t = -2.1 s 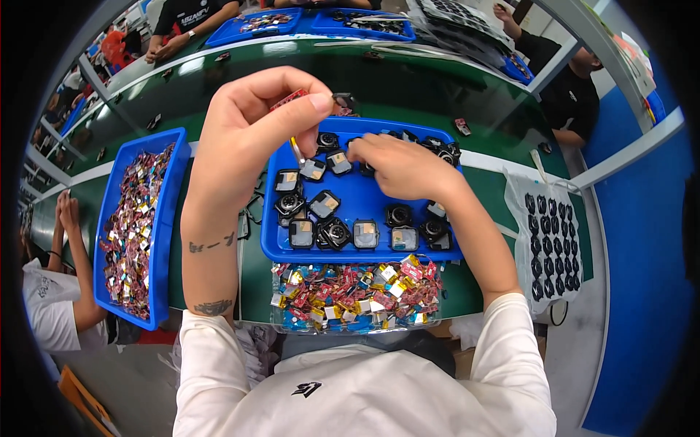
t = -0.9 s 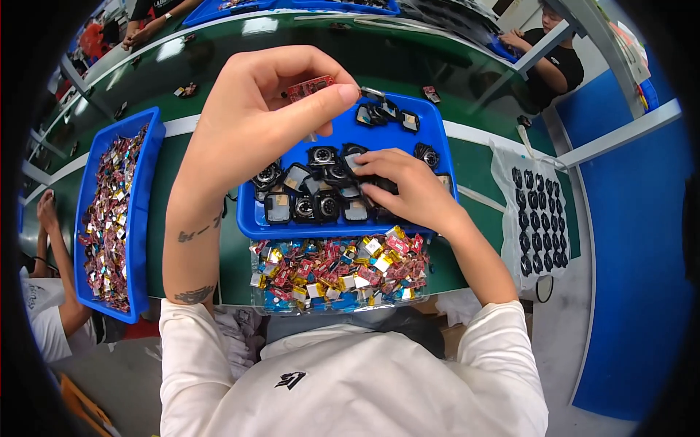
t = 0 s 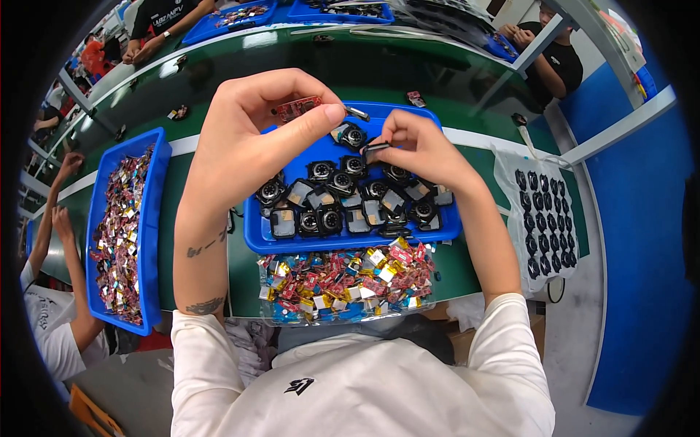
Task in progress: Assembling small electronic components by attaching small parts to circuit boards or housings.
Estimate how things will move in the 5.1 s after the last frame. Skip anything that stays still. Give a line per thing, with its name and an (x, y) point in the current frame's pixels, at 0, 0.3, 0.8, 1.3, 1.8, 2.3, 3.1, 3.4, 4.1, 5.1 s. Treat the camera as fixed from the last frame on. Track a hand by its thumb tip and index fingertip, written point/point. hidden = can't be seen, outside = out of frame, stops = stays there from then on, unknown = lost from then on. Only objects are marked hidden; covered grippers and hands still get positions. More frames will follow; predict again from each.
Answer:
red circuit board with battery: (297, 108) (300, 115) (308, 120) (310, 119) (327, 110) (329, 109) (366, 111) (365, 103) (336, 143) (458, 104)
black watch housing: (375, 151) (361, 104) (354, 123) (356, 125) (357, 114) (362, 111) (384, 106) (371, 102) (341, 144) (456, 101)
left hand: (339, 112)/(333, 112) (334, 120)/(327, 118) (335, 123)/(329, 122) (334, 121)/(326, 122) (338, 112)/(335, 108) (340, 111)/(335, 105) (354, 119)/(350, 123) (350, 105)/(338, 100) (321, 140)/(315, 128) (208, 246)/(210, 245)
right hand: (379, 149)/(387, 144) (351, 118)/(340, 94) (347, 134)/(332, 104) (350, 128)/(332, 103) (360, 108)/(342, 87) (367, 106)/(350, 88) (374, 105)/(366, 89) (374, 106)/(369, 87) (352, 139)/(352, 123) (454, 103)/(458, 100)

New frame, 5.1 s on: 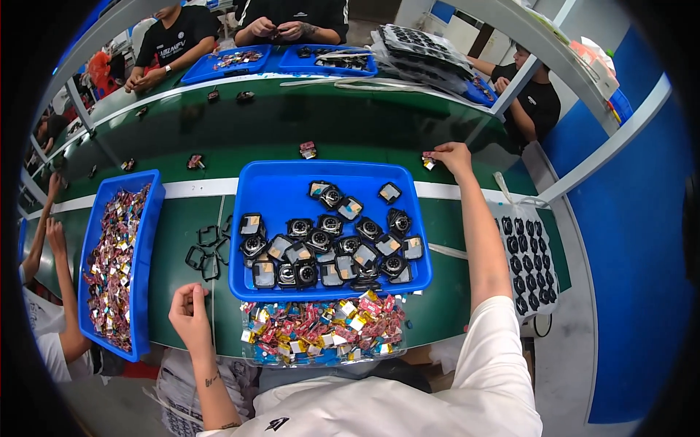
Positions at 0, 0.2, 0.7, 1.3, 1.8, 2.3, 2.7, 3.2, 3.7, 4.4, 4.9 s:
red circuit board with battery: (429, 160) (413, 163) stops
black watch housing: (428, 157) (412, 162) stops
red circuit board with battery: hidden hidden hidden hidden hidden (394, 321) (328, 355) (316, 360) (310, 376) (323, 378) (316, 375)
left hand: (196, 286)/(198, 285) (196, 285)/(199, 285) (197, 286)/(200, 287) (202, 281)/(204, 279) (205, 283)/(207, 278) (215, 314)/(215, 306) (325, 355)/(322, 352) (305, 363)/(297, 359) (328, 379)/(321, 369) (341, 384)/(337, 379) (336, 376)/(331, 373)
right hand: (432, 154)/(436, 151) (443, 149)/(455, 144) (451, 157)/(467, 141) (478, 165)/(494, 156) (415, 325)/(416, 311) (400, 324)/(403, 313) (339, 363)/(337, 353) (338, 366)/(334, 353) (340, 381)/(343, 369) (356, 378)/(358, 382) (351, 378)/(355, 372)

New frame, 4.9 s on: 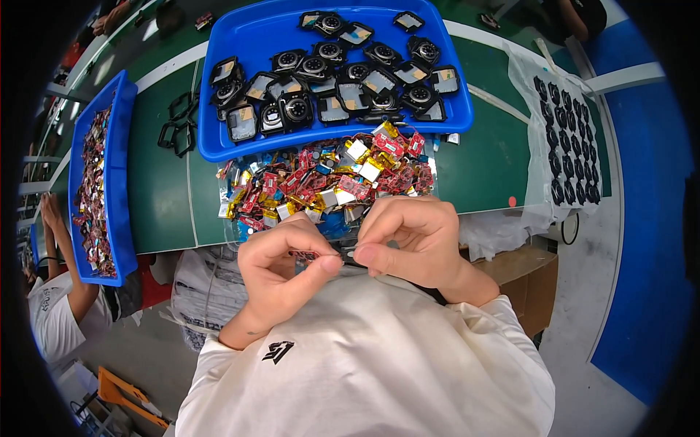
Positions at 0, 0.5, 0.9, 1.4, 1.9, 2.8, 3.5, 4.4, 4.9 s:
red circuit board with battery: (307, 257) (319, 257) (327, 266) (317, 269) (298, 296) (274, 222) (268, 222) (294, 213) (316, 215)
black watch housing: (411, 72) (411, 72) (411, 72) (411, 72) (413, 76) (336, 197) stops
left hand: (338, 257)/(331, 254) (342, 260)/(338, 256) (339, 277)/(338, 273) (334, 278)/(331, 277) (330, 284)/(324, 281) (324, 201)/(323, 197) (324, 201)/(325, 199) (318, 214)/(309, 200) (335, 217)/(329, 206)
right hand: (359, 260)/(365, 251) (363, 253)/(362, 249) (419, 203)/(423, 196) (458, 157)/(462, 145) (437, 90)/(428, 76) (345, 209)/(326, 170) (343, 208)/(326, 172) (351, 181)/(343, 157) (355, 188)/(355, 172)

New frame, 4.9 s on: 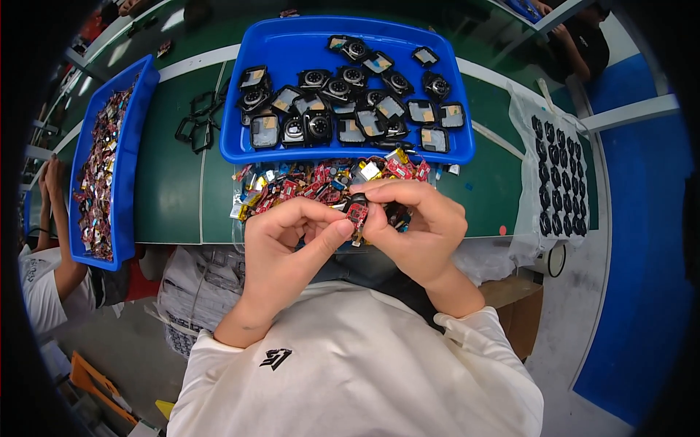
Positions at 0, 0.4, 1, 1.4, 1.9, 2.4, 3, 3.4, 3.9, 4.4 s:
red circuit board with battery: (357, 213) (351, 199) (480, 38) (506, 58) (486, 43) stops
black watch housing: (361, 205) (365, 204) (484, 39) (505, 57) (487, 45) stops
red circuit board with battery: hidden hidden hidden hidden (418, 175) (440, 140) (326, 217) (338, 217) (333, 217) (313, 233)
left hand: (347, 227)/(343, 217) (341, 216)/(334, 202) (220, 190)/(224, 177) (212, 184)/(213, 182) (201, 187)/(209, 185) (198, 190)/(211, 199) (320, 214)/(322, 212) (324, 223)/(317, 211) (331, 225)/(330, 213) (341, 240)/(340, 233)
right hand: (367, 203)/(370, 188) (365, 214)/(369, 193) (503, 68)/(491, 52) (514, 65)/(513, 62) (440, 167)/(432, 145) (437, 153)/(439, 139) (344, 229)/(342, 214) (351, 223)/(344, 214) (353, 219)/(353, 203) (365, 225)/(368, 235)

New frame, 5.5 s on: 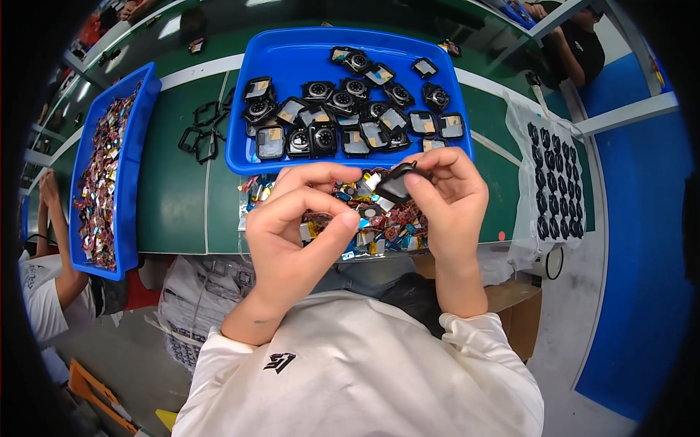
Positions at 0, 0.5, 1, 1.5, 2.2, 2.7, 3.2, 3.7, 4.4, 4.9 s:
red circuit board with battery: (323, 222) (322, 212) (325, 212) (356, 213) (358, 223) (362, 224) (373, 225) (377, 222) (403, 266) (547, 68)
black watch housing: (398, 184) (372, 194) (372, 197) (380, 196) (377, 203) (378, 211) (390, 205) (389, 213) (408, 261) (550, 70)
left hand: (354, 219)/(350, 216) (357, 198)/(355, 197) (358, 201)/(353, 200) (375, 215)/(372, 197) (362, 223)/(358, 207) (363, 222)/(358, 210) (352, 226)/(353, 218) (360, 228)/(357, 217) (366, 260)/(367, 245) (179, 217)/(182, 204)
right hand: (406, 179)/(417, 139) (376, 201)/(377, 171) (376, 200)/(378, 176) (392, 194)/(393, 175) (391, 196)/(394, 175) (386, 204)/(387, 182) (389, 200)/(390, 167) (382, 211)/(389, 192) (399, 277)/(397, 267) (551, 86)/(549, 79)

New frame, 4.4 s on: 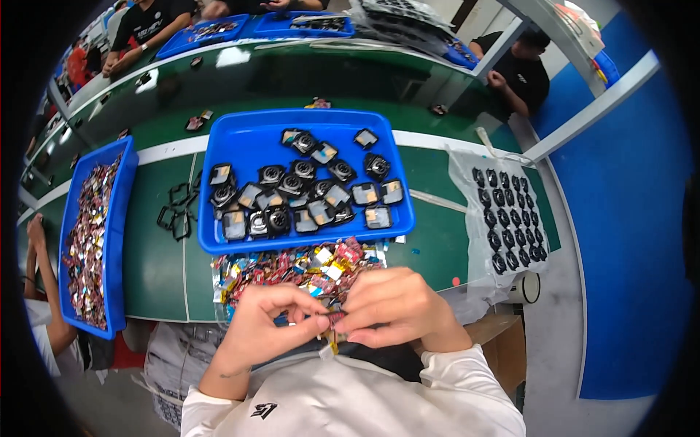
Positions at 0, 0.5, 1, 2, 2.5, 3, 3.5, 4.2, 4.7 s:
red circuit board with battery: (334, 321) (484, 108) (496, 127) (456, 151) stops
black watch housing: (337, 317) (487, 109) (496, 126) (456, 150) stops
red circuit board with battery: hidden hidden hidden (347, 252) (347, 252) (332, 283) (325, 297) (307, 305) (298, 323)
left hand: (323, 319)/(322, 307) (163, 285)/(164, 274) (174, 282)/(171, 272) (185, 293)/(197, 297) (278, 292)/(276, 284) (315, 291)/(312, 284) (310, 305)/(312, 302) (300, 308)/(301, 294) (307, 328)/(303, 323)
right hand: (350, 331)/(345, 322) (492, 124)/(490, 117) (500, 136)/(503, 129) (356, 254)/(360, 244) (357, 253)/(363, 248) (339, 283)/(341, 267) (334, 289)/(340, 284) (320, 323)/(325, 309) (328, 312)/(329, 304)

